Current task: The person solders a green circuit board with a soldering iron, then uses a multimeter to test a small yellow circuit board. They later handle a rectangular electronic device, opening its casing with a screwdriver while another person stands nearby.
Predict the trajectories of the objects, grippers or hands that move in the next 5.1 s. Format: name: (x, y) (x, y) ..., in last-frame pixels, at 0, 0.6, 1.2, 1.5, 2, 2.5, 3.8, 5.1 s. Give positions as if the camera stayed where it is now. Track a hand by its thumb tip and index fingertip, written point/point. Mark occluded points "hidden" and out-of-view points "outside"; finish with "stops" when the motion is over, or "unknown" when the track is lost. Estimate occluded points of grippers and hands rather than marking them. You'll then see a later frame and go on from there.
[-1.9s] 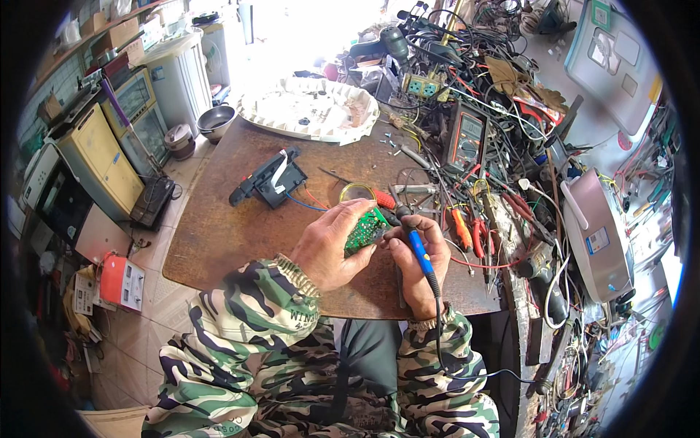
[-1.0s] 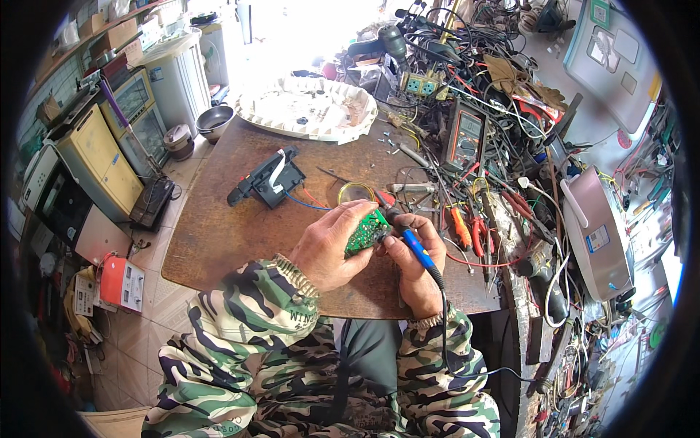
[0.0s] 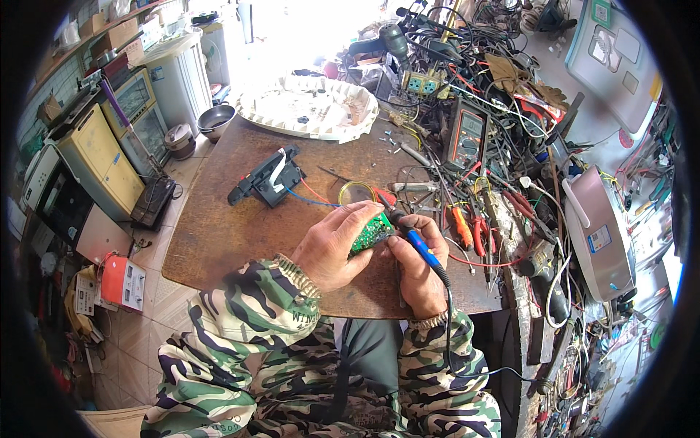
small green and yellow circuit board with red and blue wires: (371, 233) (370, 234) (345, 236) (341, 251) (346, 257) (347, 257) (349, 257) (337, 241)
blue-handled soldering iron: (416, 240) (416, 242) (444, 249) (428, 277) (417, 313) (415, 312) (416, 312) (388, 242)
left hand: (365, 247)/(378, 205) (364, 247)/(377, 203) (345, 250)/(357, 215) (326, 264)/(354, 233) (333, 272)/(359, 239) (340, 278)/(359, 239) (342, 276)/(361, 238) (342, 279)/(333, 260)
right hand: (392, 238)/(402, 219) (392, 238)/(401, 220) (466, 248)/(438, 223) (443, 273)/(421, 261) (422, 313)/(412, 298) (413, 311)/(409, 295) (412, 310)/(409, 292) (353, 262)/(367, 229)

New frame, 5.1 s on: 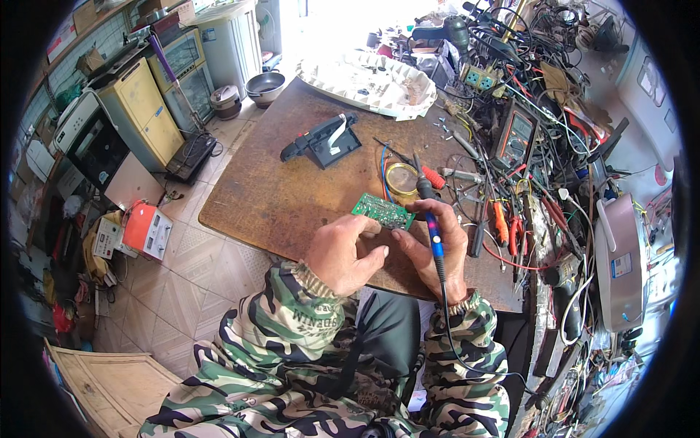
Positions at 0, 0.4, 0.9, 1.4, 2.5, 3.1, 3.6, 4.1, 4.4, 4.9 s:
small green and yellow circuit board with red and blue wires: (383, 212) (390, 213) (369, 248) (370, 248) (358, 245) (356, 244) (355, 243) (353, 243) (353, 244) (358, 250)
blue-handled soldering iron: (431, 222) (439, 228) (413, 269) (430, 283) (391, 349) stops
left hand: (381, 251)/(374, 231) (391, 241)/(393, 236) (361, 271)/(364, 268) (364, 280)/(363, 269) (358, 279)/(355, 270) (355, 279)/(353, 269) (355, 280)/(354, 270) (351, 276)/(350, 271) (351, 276)/(351, 271) (353, 279)/(356, 274)
right hand: (394, 236)/(414, 206) (397, 241)/(427, 215) (376, 279)/(401, 258) (409, 300)/(431, 267) (385, 361)/(398, 334) (372, 359)/(392, 335) stops

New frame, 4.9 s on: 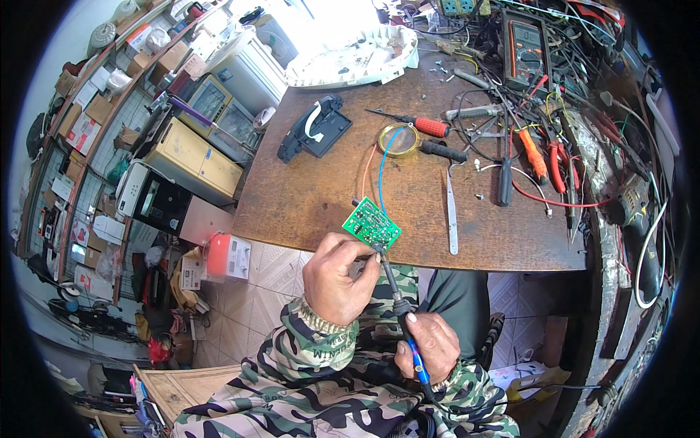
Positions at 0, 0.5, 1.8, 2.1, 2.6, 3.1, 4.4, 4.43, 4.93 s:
small green and yellow circuit board with red and blue wires: (371, 226) (368, 215) (385, 200) (384, 200) (382, 209) (361, 231) (372, 150) stops
blue-handled soldering iron: (408, 330) (410, 331) (409, 313) (405, 312) (433, 305) (491, 228) (504, 222) stops
left hand: (370, 257)/(370, 251) (371, 256)/(369, 245) (369, 231)/(368, 221) (368, 231)/(368, 222) (362, 222)/(362, 213) (322, 190)/(317, 171) (355, 155)/(371, 124) (359, 157)/(372, 123) (375, 169)/(362, 128)
right hand: (401, 341)/(409, 314) (403, 342)/(412, 315) (399, 322)/(404, 298) (397, 320)/(402, 296) (417, 317)/(434, 291) (482, 242)/(498, 209) (498, 236)/(511, 206) stops

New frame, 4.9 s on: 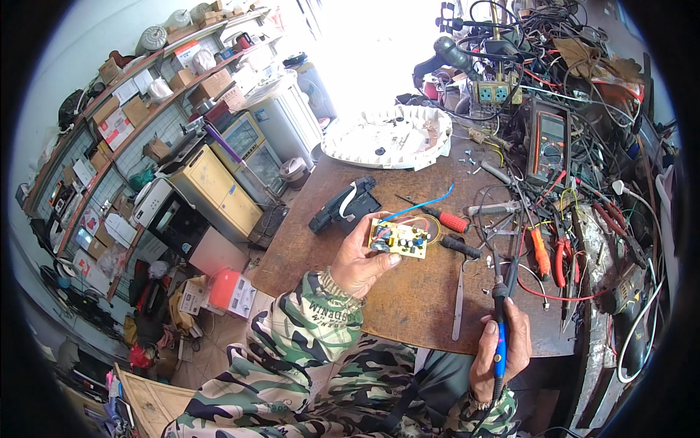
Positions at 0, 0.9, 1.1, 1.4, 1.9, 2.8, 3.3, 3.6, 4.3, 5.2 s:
blue-handled soldering iron: (501, 315) (498, 316) (498, 315) (498, 315) (498, 315) (429, 332) (427, 331) (426, 331) (429, 334) (438, 337)
left hand: (397, 256)/(391, 215) (400, 255)/(390, 218) (401, 254)/(391, 219) (400, 254)/(389, 222) (399, 252)/(389, 225) (412, 266)/(402, 225) stops
right hand: (494, 324)/(508, 298) (492, 323)/(506, 298) (492, 323)/(506, 298) (492, 323)/(506, 297) (492, 323)/(505, 298) (427, 344)/(432, 315) (421, 342)/(427, 314) (421, 342)/(427, 314) (425, 344)/(431, 315) (430, 349)/(439, 321)

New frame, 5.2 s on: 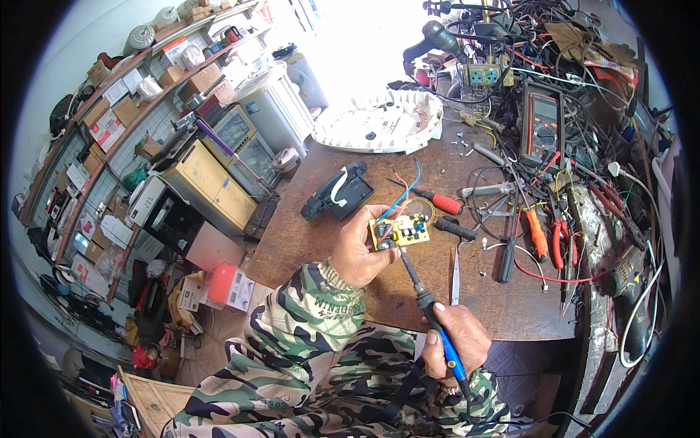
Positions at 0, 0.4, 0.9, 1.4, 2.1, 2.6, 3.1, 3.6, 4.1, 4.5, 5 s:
blue-handled soldering iron: (435, 321) (438, 321) (438, 321) (440, 320) (439, 319) (441, 318) (442, 318) (442, 318) (450, 311) (459, 307) (462, 306)
left hand: (408, 250)/(395, 210) (406, 248)/(393, 209) (405, 249)/(393, 207) (403, 246)/(390, 205) (402, 243)/(388, 205) (400, 240)/(387, 205) (399, 237)/(386, 205) (399, 239)/(382, 198) stops

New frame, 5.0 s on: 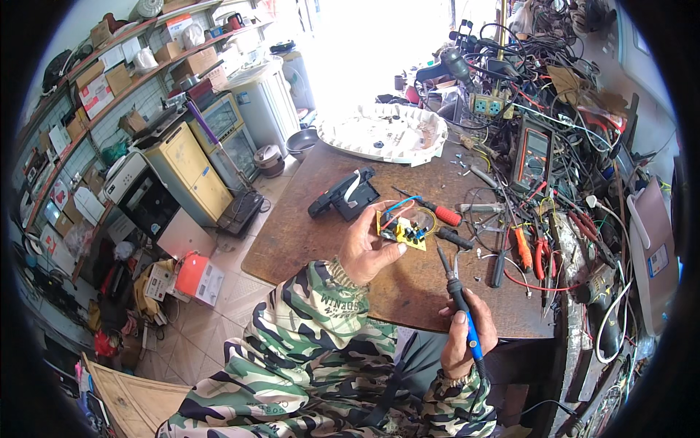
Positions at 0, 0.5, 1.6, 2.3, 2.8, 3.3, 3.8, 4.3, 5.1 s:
small green and yellow circuit board with red and blue wires: (401, 231) (405, 233) (379, 207) (372, 207) (390, 226) (352, 230) (373, 258) (364, 265) (392, 234)
left hand: (406, 246)/(397, 202) (410, 246)/(400, 202) (379, 213)/(382, 185) (359, 215)/(356, 184) (388, 238)/(377, 203) (355, 244)/(338, 206) (373, 270)/(362, 232) (364, 281)/(357, 240) (386, 251)/(391, 209)

